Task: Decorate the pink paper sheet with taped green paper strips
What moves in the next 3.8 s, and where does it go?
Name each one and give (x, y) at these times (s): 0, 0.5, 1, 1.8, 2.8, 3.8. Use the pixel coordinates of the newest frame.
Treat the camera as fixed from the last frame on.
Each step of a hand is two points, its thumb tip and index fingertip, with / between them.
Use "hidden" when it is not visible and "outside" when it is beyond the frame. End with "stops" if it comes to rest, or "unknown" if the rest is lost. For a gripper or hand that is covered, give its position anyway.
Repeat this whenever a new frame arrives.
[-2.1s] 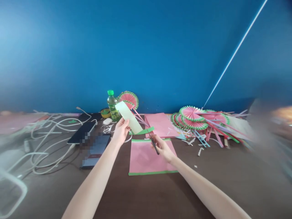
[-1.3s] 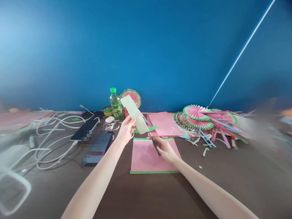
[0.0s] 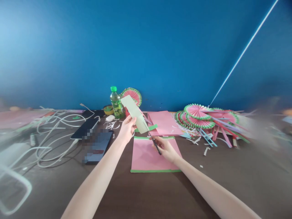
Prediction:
wide light green paper piece: (135, 113) (135, 113) (137, 118) (141, 120) (146, 125) (145, 128)
left hand: (138, 118)/(139, 114) (138, 118)/(138, 115) (142, 121)/(141, 120) (145, 124)/(145, 122) (150, 128)/(151, 127) (146, 125)/(147, 127)

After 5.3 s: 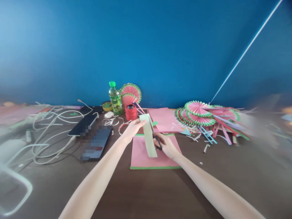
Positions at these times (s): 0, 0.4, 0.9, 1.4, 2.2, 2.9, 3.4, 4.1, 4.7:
wide light green paper piece: (149, 134) (152, 140) (151, 140) (151, 140) (153, 144) (150, 144) (135, 138) (132, 134) (146, 124)
left hand: (147, 121)/(149, 122) (150, 127)/(152, 127) (151, 127)/(152, 127) (152, 127)/(151, 128) (153, 130)/(153, 131) (151, 130)/(151, 130) (143, 131)/(147, 126) (142, 130)/(142, 127) (146, 123)/(143, 119)

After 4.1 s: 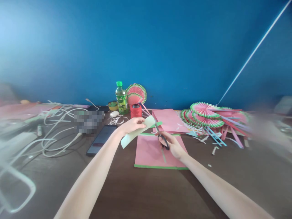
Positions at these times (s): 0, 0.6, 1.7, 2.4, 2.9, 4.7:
wide light green paper piece: (137, 131) (151, 121) (156, 130) (156, 130) (157, 130) (137, 127)
left hand: (147, 127)/(147, 125) (151, 120)/(148, 116) (158, 126)/(156, 127) (158, 127)/(157, 127) (158, 127)/(156, 127) (144, 120)/(143, 121)

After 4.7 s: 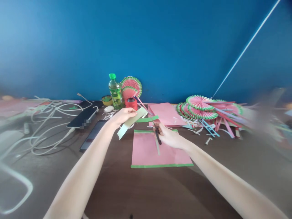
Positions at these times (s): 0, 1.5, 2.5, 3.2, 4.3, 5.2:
wide light green paper piece: (132, 121) (137, 116) (131, 123) stops
black scissors: (157, 131) (190, 131) (190, 131) (190, 131) hidden hidden
thin light green paper strip: (157, 145) (150, 142) (157, 154) (152, 143) (157, 143) (157, 142)
pink sheet with green borders: (158, 148) (158, 148) (151, 153) (156, 154) stops
left hand: (138, 114)/(138, 115) (135, 112)/(138, 114) (143, 128)/(143, 129) (140, 141)/(138, 141) (145, 141)/(141, 141) (145, 141)/(141, 141)
right hand: (154, 134)/(153, 129) (156, 135)/(151, 136) (160, 139)/(161, 143) (163, 140)/(165, 143) (177, 143)/(176, 143) (174, 144)/(174, 143)

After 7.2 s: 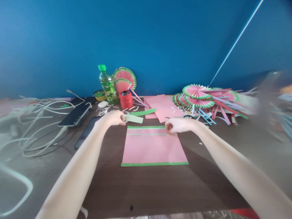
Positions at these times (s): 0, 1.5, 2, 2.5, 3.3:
wide light green paper piece: (131, 119) hidden (108, 117) (117, 115) (126, 113)
white tape roll: hidden (126, 104) (160, 115) (158, 108) (158, 107)
left hand: (124, 125)/(123, 124) (122, 101)/(126, 99) (156, 116)/(161, 116) unknown
right hand: (173, 134)/(169, 134) (173, 134)/(170, 134) (162, 117)/(159, 109) (161, 112)/(165, 115) (162, 111)/(163, 114)

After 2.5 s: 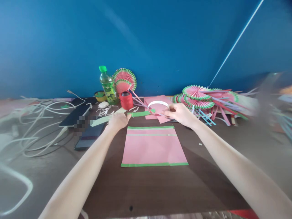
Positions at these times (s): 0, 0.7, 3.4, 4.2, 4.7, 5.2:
wide light green paper piece: (118, 116) (127, 113) (125, 109) stops
white tape roll: (158, 108) (158, 108) (152, 114) (153, 115) (151, 110) (151, 110)
right hand: (161, 112)/(165, 116) (162, 112)/(164, 115) (158, 116)/(160, 120) (159, 116)/(158, 119) (159, 111)/(154, 104) (157, 114)/(154, 106)

